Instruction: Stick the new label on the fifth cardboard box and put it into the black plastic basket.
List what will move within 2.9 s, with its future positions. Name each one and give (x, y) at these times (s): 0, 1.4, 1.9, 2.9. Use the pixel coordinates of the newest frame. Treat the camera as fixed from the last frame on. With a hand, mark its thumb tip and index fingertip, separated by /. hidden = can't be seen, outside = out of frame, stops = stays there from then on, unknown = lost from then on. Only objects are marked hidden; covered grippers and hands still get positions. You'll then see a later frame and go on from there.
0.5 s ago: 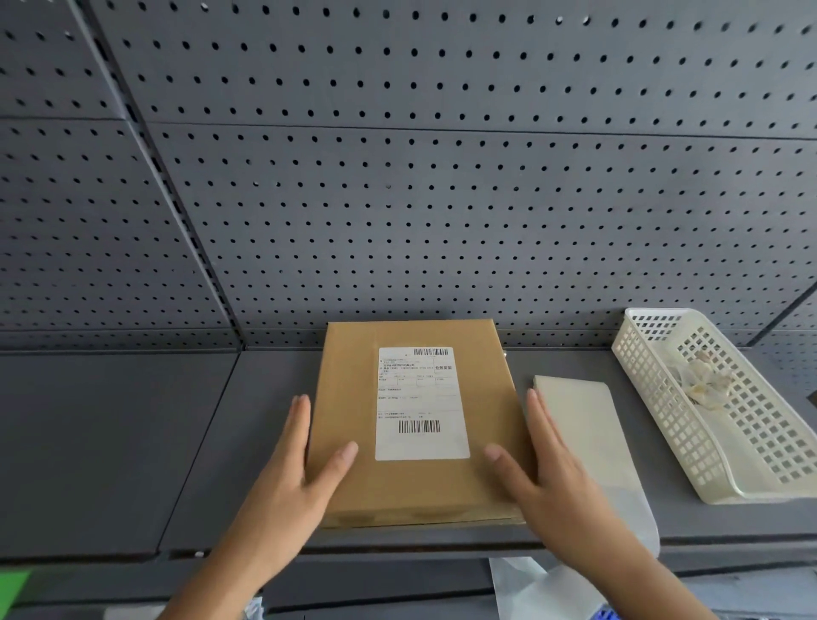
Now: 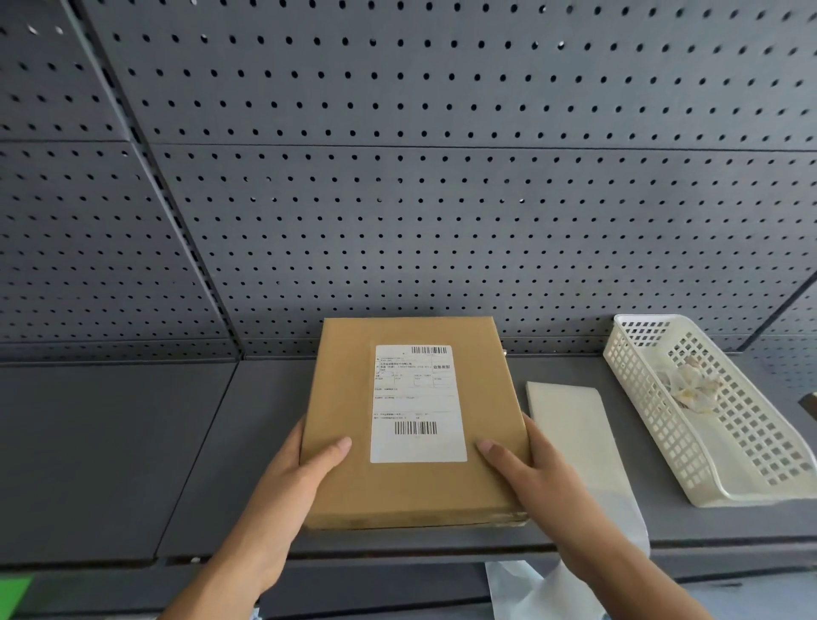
brown cardboard box with white label: (414, 421) outside outside outside
left hand: (352, 438)/(346, 405) outside outside outside

